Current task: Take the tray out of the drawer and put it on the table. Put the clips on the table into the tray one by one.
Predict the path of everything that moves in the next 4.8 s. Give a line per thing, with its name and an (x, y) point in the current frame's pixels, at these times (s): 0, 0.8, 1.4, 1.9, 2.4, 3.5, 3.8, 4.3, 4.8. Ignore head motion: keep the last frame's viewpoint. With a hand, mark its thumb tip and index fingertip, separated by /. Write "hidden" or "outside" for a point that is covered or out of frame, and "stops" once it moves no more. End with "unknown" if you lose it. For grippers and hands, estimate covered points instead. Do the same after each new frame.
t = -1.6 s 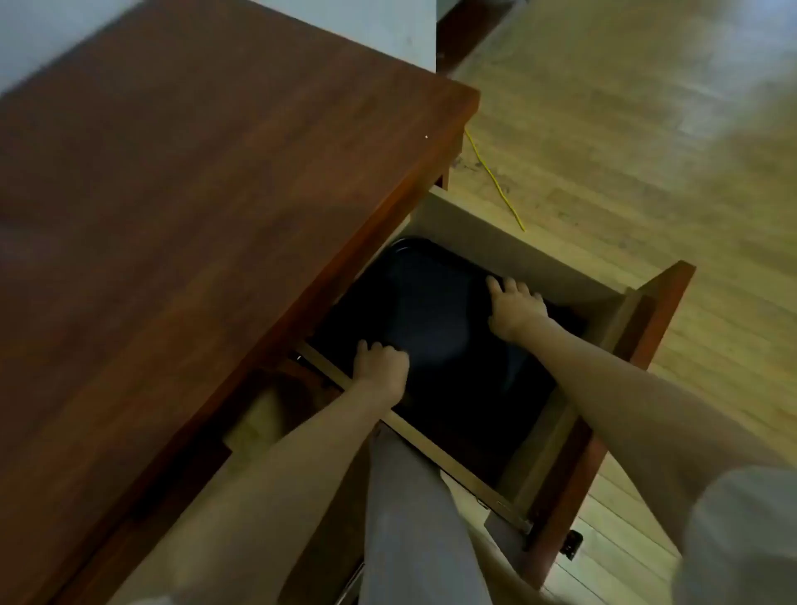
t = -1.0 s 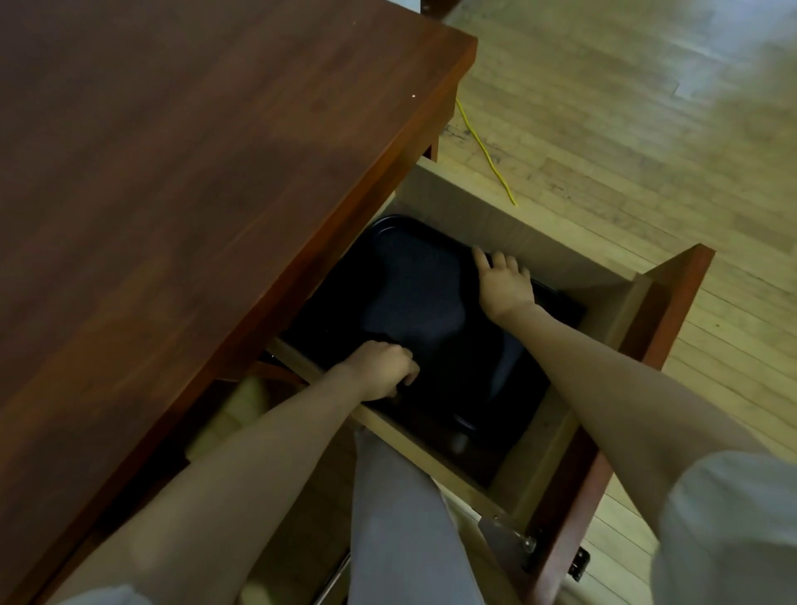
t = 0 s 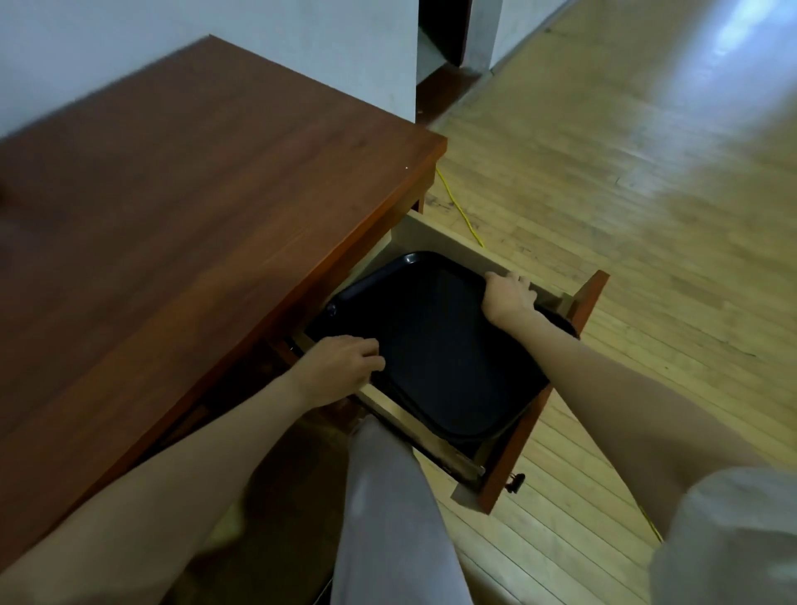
black plastic tray: (442, 343) (443, 378) (151, 443) outside outside outside stops
left hand: (367, 379)/(377, 375) (306, 411)/(350, 403) (22, 587)/(70, 547) outside outside outside outside outside outside
right hand: (499, 295)/(491, 280) (540, 324)/(531, 290) (196, 324)/(202, 288) outside outside outside outside outside outside

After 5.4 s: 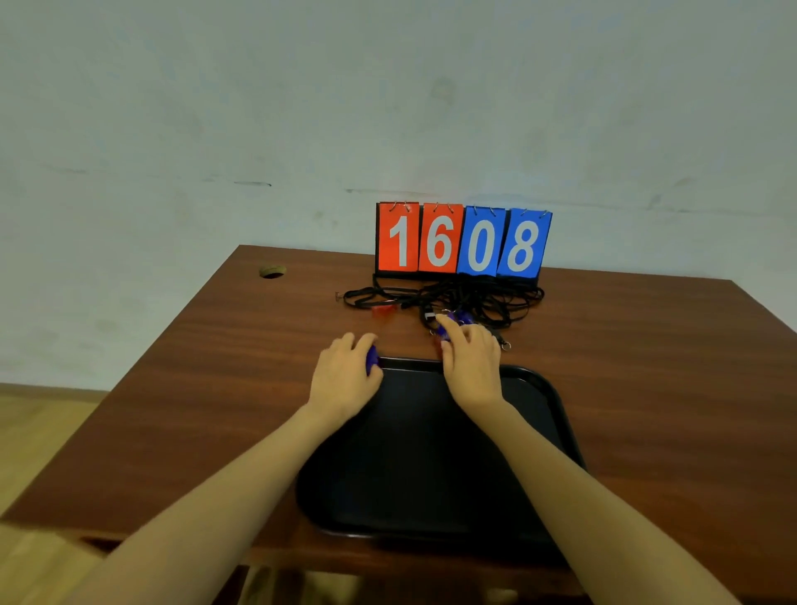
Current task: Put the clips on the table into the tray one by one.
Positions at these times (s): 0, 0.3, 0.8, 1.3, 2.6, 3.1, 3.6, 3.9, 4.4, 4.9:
blue whistle-shaped clip: (371, 358) (368, 388) (361, 379) (353, 374) hidden (351, 377) stops
blue whistle-shaped clip: (443, 334) (441, 375) (414, 383) (390, 382) (373, 381) stops
blue whistle-shaped clip: (466, 319) (466, 319) (466, 319) (466, 319) (466, 319) (466, 319) (466, 319) (464, 323) (465, 323) (498, 341)
left hand: (379, 359)/(375, 327) (385, 398)/(367, 367) (345, 430)/(356, 401) (349, 386)/(359, 370) (343, 386)/(357, 362) (399, 382)/(414, 356) (472, 342)/(474, 324) (472, 345)/(473, 329) (454, 344)/(455, 334) (456, 345)/(466, 337)
right hand: (447, 341)/(445, 314) (443, 385)/(435, 359) (414, 397)/(407, 373) (387, 392)/(391, 363) (371, 394)/(374, 365) (447, 386)/(443, 364) (491, 324)/(481, 309) (472, 320)/(463, 309) (465, 325)/(464, 310) (498, 347)/(497, 327)

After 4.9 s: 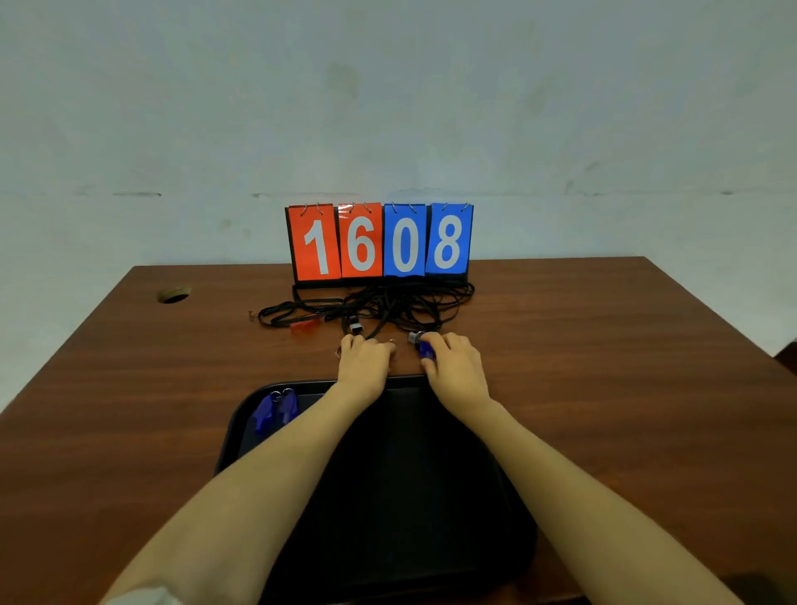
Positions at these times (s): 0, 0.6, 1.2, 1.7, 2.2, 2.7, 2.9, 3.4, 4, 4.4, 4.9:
blue whistle-shaped clip: (425, 349) (376, 394) (302, 414) (314, 417) (314, 414) stops
red whistle-shaped clip: hidden (311, 387) (252, 417) (307, 405) (360, 419) (346, 415) (342, 411) (343, 406) stops
red whistle-shaped clip: (335, 386) (335, 386) (335, 386) (335, 386) (335, 386) (335, 386) (335, 386) (335, 386) (335, 386) (338, 363) (343, 350)
left hand: (383, 358)/(393, 348) (304, 401)/(321, 373) (245, 423)/(261, 387) (307, 416)/(312, 374) (370, 434)/(357, 380) (314, 429)/(315, 391) (307, 425)/(313, 392) (312, 431)/(316, 392) (297, 404)/(310, 367) (292, 352)/(300, 330) (302, 327)/(307, 308)
right hand: (425, 356)/(423, 334) (373, 401)/(375, 368) (299, 418)/(308, 383) (344, 417)/(350, 377) (376, 410)/(373, 394) (342, 426)/(336, 392) (339, 422)/(330, 389) (340, 426)/(339, 380) (366, 386)/(358, 363) (346, 365)/(350, 350) (349, 358)/(351, 348)

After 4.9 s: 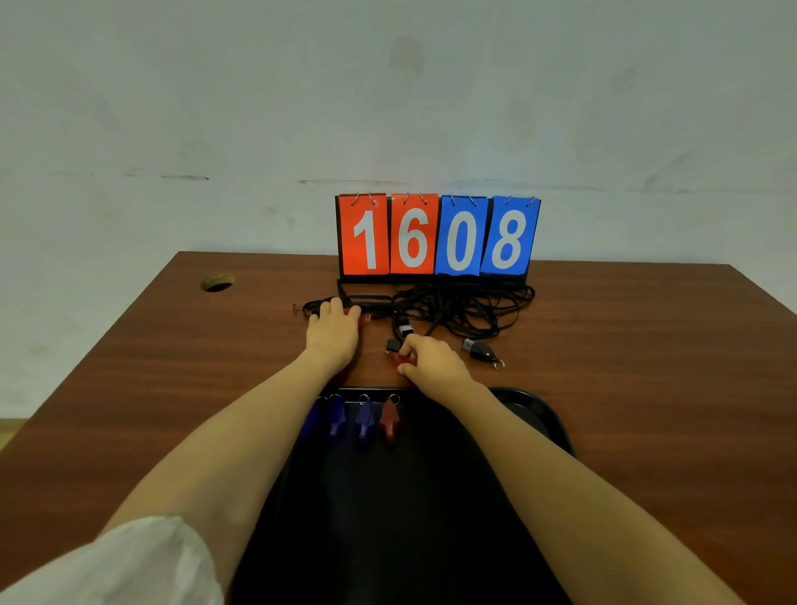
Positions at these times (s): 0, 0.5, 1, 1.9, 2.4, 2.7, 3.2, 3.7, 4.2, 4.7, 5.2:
red whistle-shaped clip: (362, 319) (358, 351) (432, 420) (445, 447) (429, 430) (428, 427) (422, 427) (424, 426) (426, 426) (420, 420) (420, 420)
red whistle-shaped clip: (402, 359) (424, 360) (479, 412) (495, 442) (491, 435) (483, 431) (453, 415) (451, 415) (447, 417) stops
black whistle-shaped clip: (395, 346) (395, 346) (395, 346) (395, 346) (395, 346) (395, 346) (395, 346) (395, 346) (395, 346) (395, 346) (412, 350)
left hand: (349, 325)/(354, 304) (364, 359)/(359, 324) (434, 440)/(445, 412) (444, 465)/(453, 426) (429, 433)/(432, 404) (427, 431)/(428, 404) (421, 426)/(423, 409) (421, 424)/(424, 407) (422, 426)/(425, 405) (410, 395)/(410, 364) (397, 355)/(410, 322)
right hand: (399, 363)/(401, 352) (421, 364)/(423, 355) (472, 415)/(468, 382) (487, 443)/(485, 411) (481, 438)/(481, 408) (472, 436)/(476, 416) (443, 418)/(450, 402) (440, 414)/(447, 399) (439, 417)/(447, 399) (475, 386)/(481, 357) (481, 361)/(485, 324)

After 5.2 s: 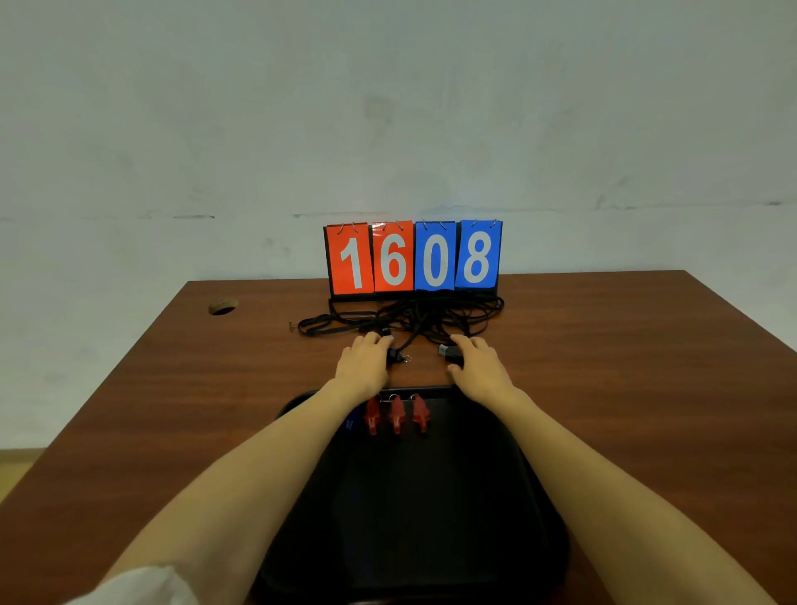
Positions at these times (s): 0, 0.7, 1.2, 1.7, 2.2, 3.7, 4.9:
black whistle-shaped clip: (394, 357) (392, 365) (397, 362) (425, 411) (452, 435) (465, 424) (450, 423)
black whistle-shaped clip: (452, 354) (449, 363) (460, 350) (478, 384) (495, 418) (510, 421) (479, 418)
left hand: (379, 361)/(390, 332) (381, 360)/(383, 341) (394, 365)/(393, 342) (425, 423)/(424, 419) (458, 451)/(465, 421) (462, 424)/(468, 408) (451, 424)/(456, 398)
right hand: (452, 363)/(455, 331) (453, 360)/(458, 357) (465, 353)/(465, 330) (476, 390)/(472, 352) (480, 411)/(486, 399) (499, 417)/(514, 409) (471, 413)/(489, 412)

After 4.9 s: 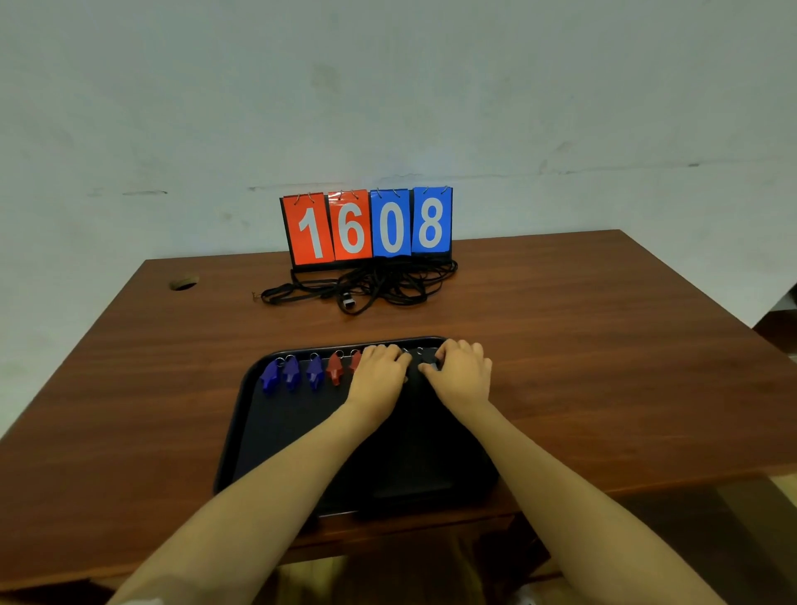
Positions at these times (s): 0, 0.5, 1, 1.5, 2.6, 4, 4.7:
black whistle-shaped clip: (431, 363) (414, 361) (410, 359) hidden (423, 361) stops
black whistle-shaped clip: (347, 301) (347, 301) (347, 301) (347, 301) (375, 293) (452, 361) (438, 354)
left hand: (405, 369)/(410, 347) (405, 368)/(396, 344) (402, 368)/(394, 347) (361, 339)/(365, 316) (324, 318)/(324, 309) (400, 382)/(417, 347) (390, 372)/(407, 339)
right hand: (423, 358)/(439, 356) (407, 356)/(426, 356) (413, 355)/(425, 360) (397, 321)/(398, 316) (372, 300)/(377, 283) (435, 366)/(449, 358) (430, 356)/(442, 335)

